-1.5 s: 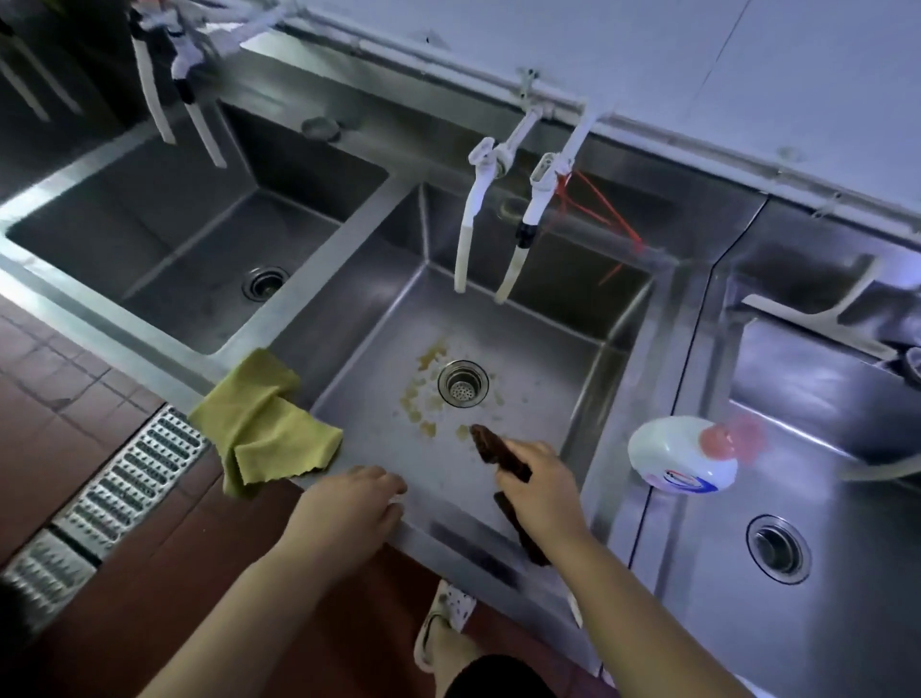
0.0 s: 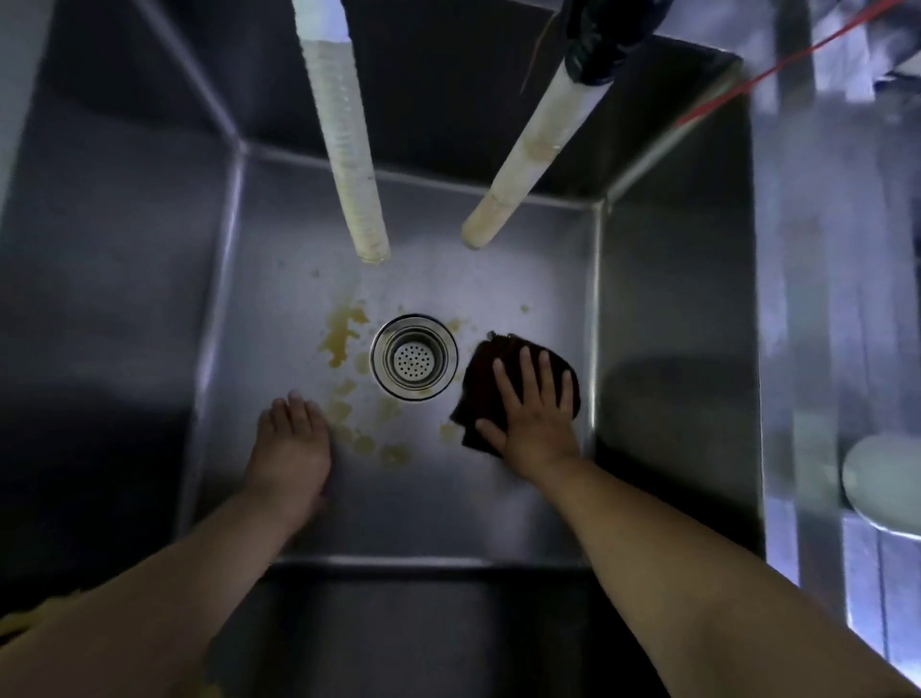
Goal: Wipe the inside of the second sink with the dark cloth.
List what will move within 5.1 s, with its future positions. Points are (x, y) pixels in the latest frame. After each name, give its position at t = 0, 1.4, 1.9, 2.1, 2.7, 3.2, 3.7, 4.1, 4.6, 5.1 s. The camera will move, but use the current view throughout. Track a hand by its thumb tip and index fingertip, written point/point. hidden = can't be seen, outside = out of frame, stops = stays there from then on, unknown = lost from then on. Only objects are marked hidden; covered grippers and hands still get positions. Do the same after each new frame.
dark brown cloth: (515, 389) (490, 328) (479, 247) (474, 272) (262, 244) (519, 257) (455, 228) (282, 210) (357, 274) (540, 338)
left hand: (320, 496)/(301, 393) (319, 494)/(300, 395) (314, 491)/(300, 394) (311, 488)/(299, 394) (311, 486)/(297, 393) (311, 491)/(299, 395) (293, 431)/(289, 391) (281, 454)/(284, 444) (302, 469)/(297, 392) (302, 462)/(295, 397)
right hand: (480, 419)/(500, 359) (449, 353)/(475, 300) (446, 262)/(457, 214) (439, 285)/(465, 241) (226, 275)/(235, 217) (490, 271)/(523, 227) (420, 212)/(476, 191) (246, 216)/(273, 173) (334, 298)/(338, 244) (508, 344)/(543, 307)

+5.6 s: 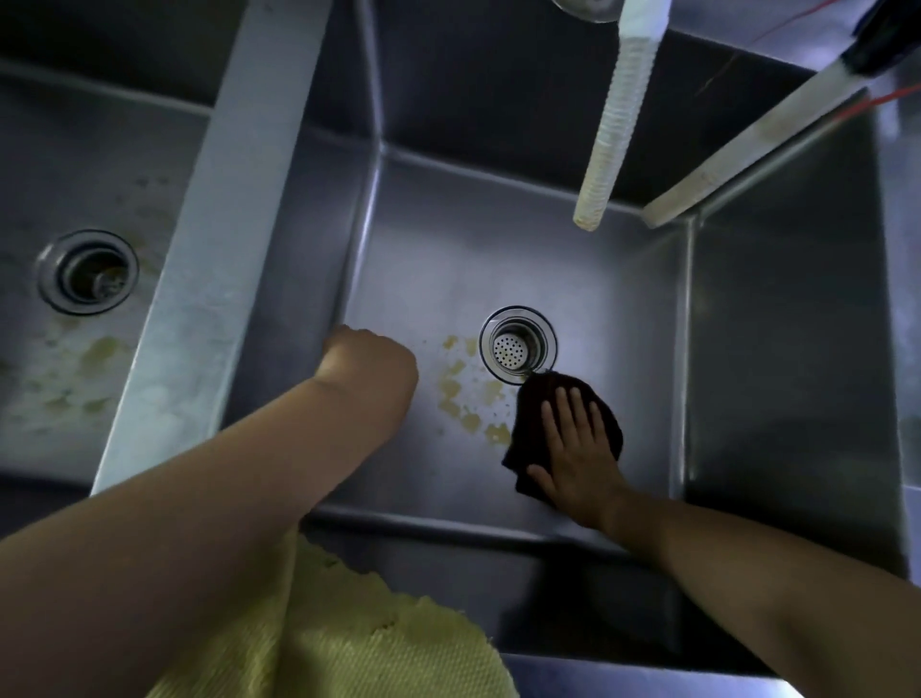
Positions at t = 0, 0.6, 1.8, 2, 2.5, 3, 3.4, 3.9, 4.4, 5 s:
dark brown cloth: (563, 432) (434, 313) (374, 356) (364, 438) (483, 488) (383, 376) (460, 288) (598, 440) (474, 392) (567, 305)
left hand: (375, 380)/(385, 371) (333, 395)/(324, 378) (312, 381)/(303, 391) (308, 387)/(299, 394) (319, 376)/(295, 391) (313, 382)/(291, 395) (298, 380)/(286, 402) (299, 387)/(284, 404) (286, 404)/(282, 412) (306, 393)/(284, 405)
right hand: (532, 461)/(553, 414) (401, 341)/(414, 289) (343, 402)/(345, 342) (354, 499)/(329, 448) (503, 528)/(449, 507) (368, 424)/(344, 366) (429, 317)/(433, 265) (583, 484)/(556, 421) (458, 435)/(439, 378) (533, 324)/(550, 283)

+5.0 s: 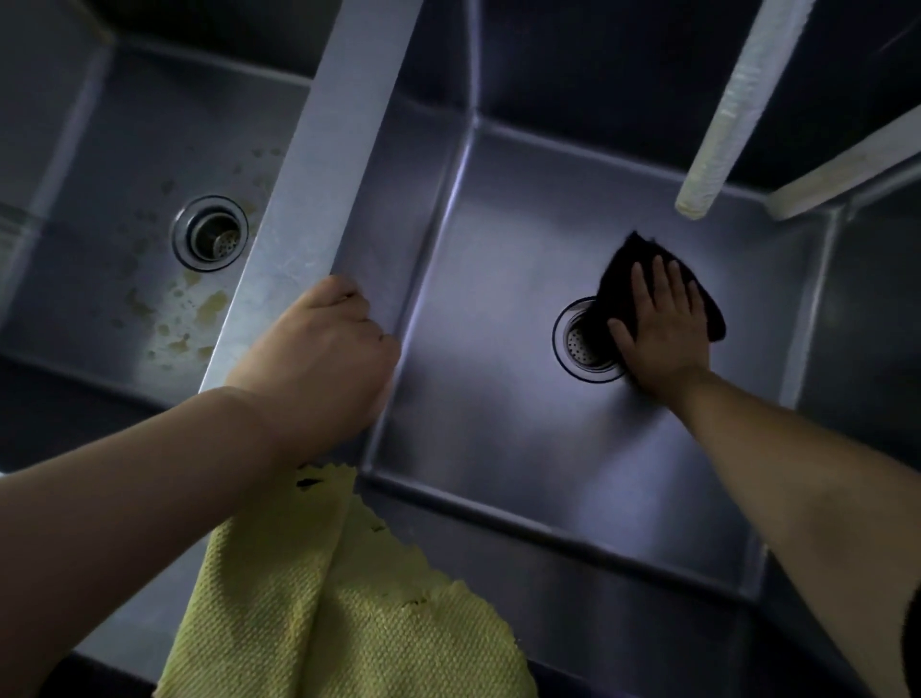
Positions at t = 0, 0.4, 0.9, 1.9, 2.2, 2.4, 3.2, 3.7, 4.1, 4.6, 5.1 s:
dark brown cloth: (656, 302) (554, 398) (615, 449) (460, 445) (464, 448) (584, 483) (695, 347) (538, 363) (601, 227) (637, 400) (587, 415)
left hand: (371, 366)/(349, 375) (374, 368)/(349, 375) (346, 397)/(355, 397) (454, 331)/(440, 329) (484, 343)/(465, 340) (519, 357)/(519, 339) (464, 405)/(473, 325) stops
right hand: (614, 319)/(639, 276) (510, 426)/(531, 367) (604, 486)/(586, 431) (456, 488)/(430, 440) (462, 490)/(439, 442) (583, 529)/(558, 473) (641, 356)/(692, 320) (510, 395)/(513, 340) (572, 244)/(591, 196) (596, 418)/(626, 374) (555, 449)/(558, 386)

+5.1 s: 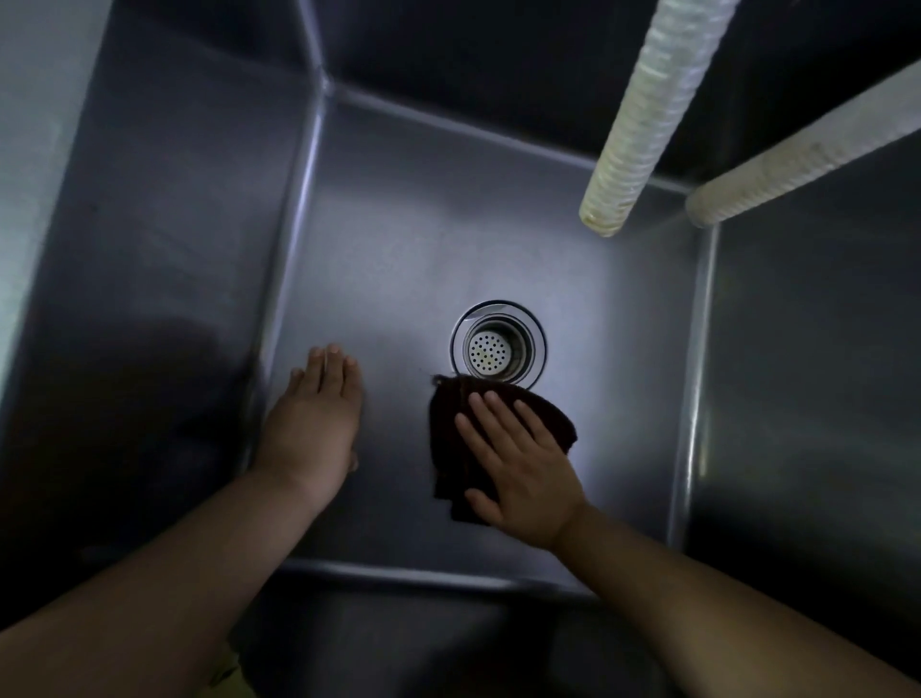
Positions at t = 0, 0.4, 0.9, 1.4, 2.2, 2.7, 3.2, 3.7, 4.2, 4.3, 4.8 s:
dark brown cloth: (498, 440) (549, 288) (362, 163) (635, 239) (585, 384) (650, 309) (621, 476) (481, 447) (400, 282) (389, 267) (348, 483)
left hand: (356, 450)/(349, 349) (343, 420)/(342, 342) (339, 412)/(340, 342) (359, 450)/(347, 348) (360, 450)/(353, 350) (365, 459)/(351, 354) (363, 458)/(353, 351) (323, 393)/(330, 327) (193, 419)/(205, 384) (217, 433)/(216, 391) (213, 437)/(186, 410)
right hand: (466, 484)/(462, 411) (513, 291)/(545, 250) (313, 180)/(325, 116) (600, 230)/(640, 195) (538, 386)/(582, 344) (616, 310)/(658, 269) (575, 503)/(601, 434) (442, 490)/(437, 409) (354, 308)/(365, 237) (346, 292)/(353, 224) (339, 536)/(298, 478)

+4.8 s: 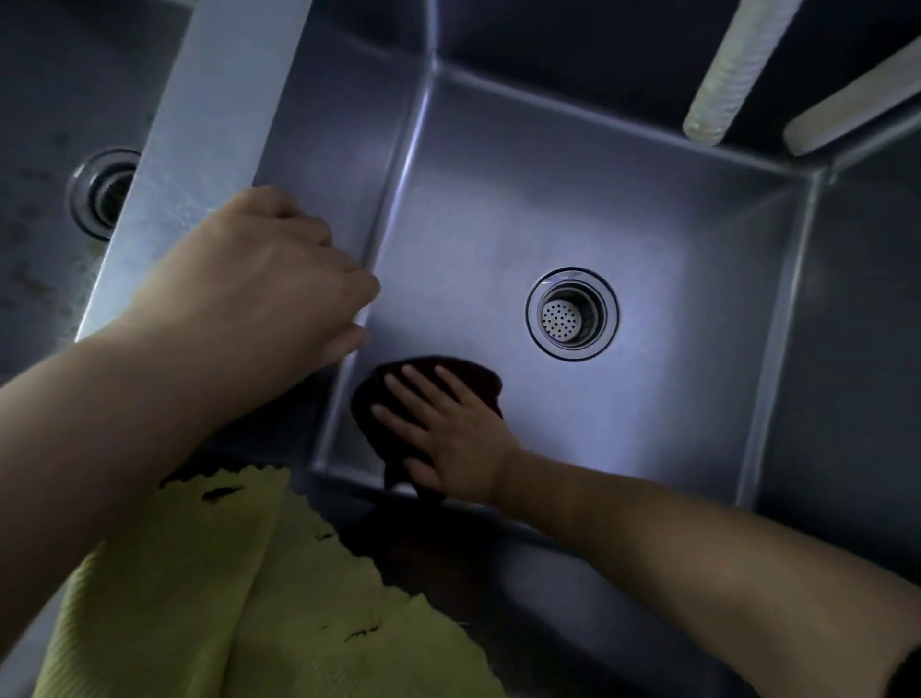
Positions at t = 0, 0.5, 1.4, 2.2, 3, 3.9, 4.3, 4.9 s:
dark brown cloth: (424, 417) (652, 396) (608, 323) (614, 321) (610, 321) (622, 338) (676, 347) (598, 220)
left hand: (347, 321)/(324, 305) (494, 334)/(484, 319) (497, 375)/(548, 302) (514, 373)/(550, 303) (495, 377)/(548, 302) (494, 372)/(549, 302) (498, 362)/(552, 276) (461, 324)/(467, 275)
right hand: (413, 462)/(383, 406) (620, 415)/(610, 366) (558, 327)/(552, 334) (531, 351)/(570, 334) (545, 327)/(553, 333) (570, 342)/(570, 331) (625, 352)/(651, 303) (557, 238)/(560, 189)

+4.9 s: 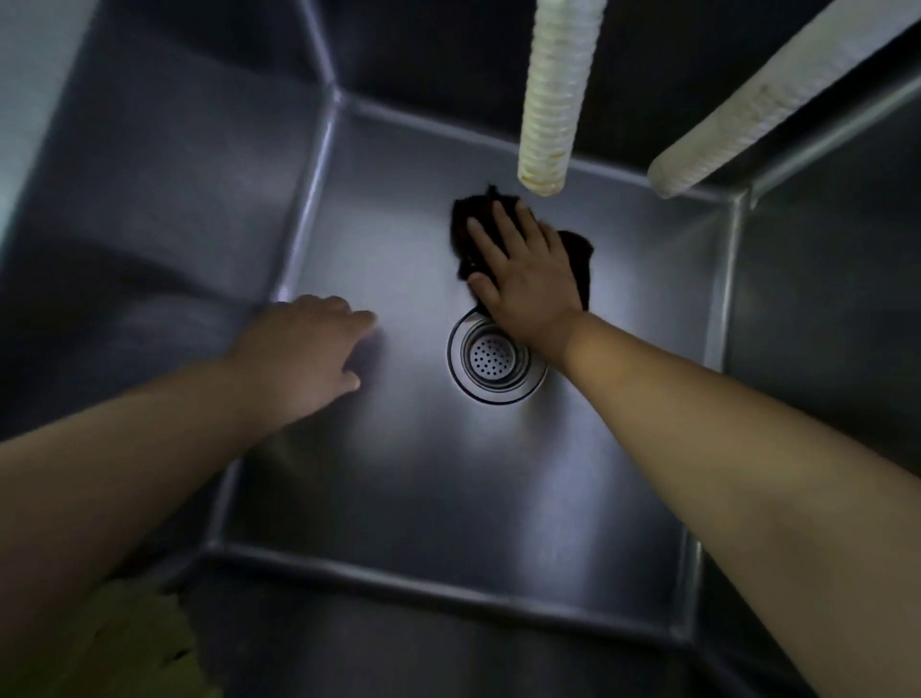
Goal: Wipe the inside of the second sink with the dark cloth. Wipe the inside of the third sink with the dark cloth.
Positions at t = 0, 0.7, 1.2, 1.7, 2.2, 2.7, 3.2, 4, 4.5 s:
dark brown cloth: (518, 253) (421, 498) (353, 418) (535, 418) (652, 351) (589, 541) (447, 640) hidden hidden
left hand: (363, 377)/(372, 321) (269, 464)/(278, 407) (284, 458)/(284, 423) (303, 475)/(290, 446) (313, 477)/(304, 444) (304, 468)/(295, 438) (114, 664)/(150, 574) unknown
right hand: (476, 274)/(478, 222) (423, 535)/(382, 478) (330, 470)/(314, 396) (509, 449)/(503, 381) (627, 355)/(659, 302) (540, 571)/(607, 515) (439, 653)/(435, 613) unknown

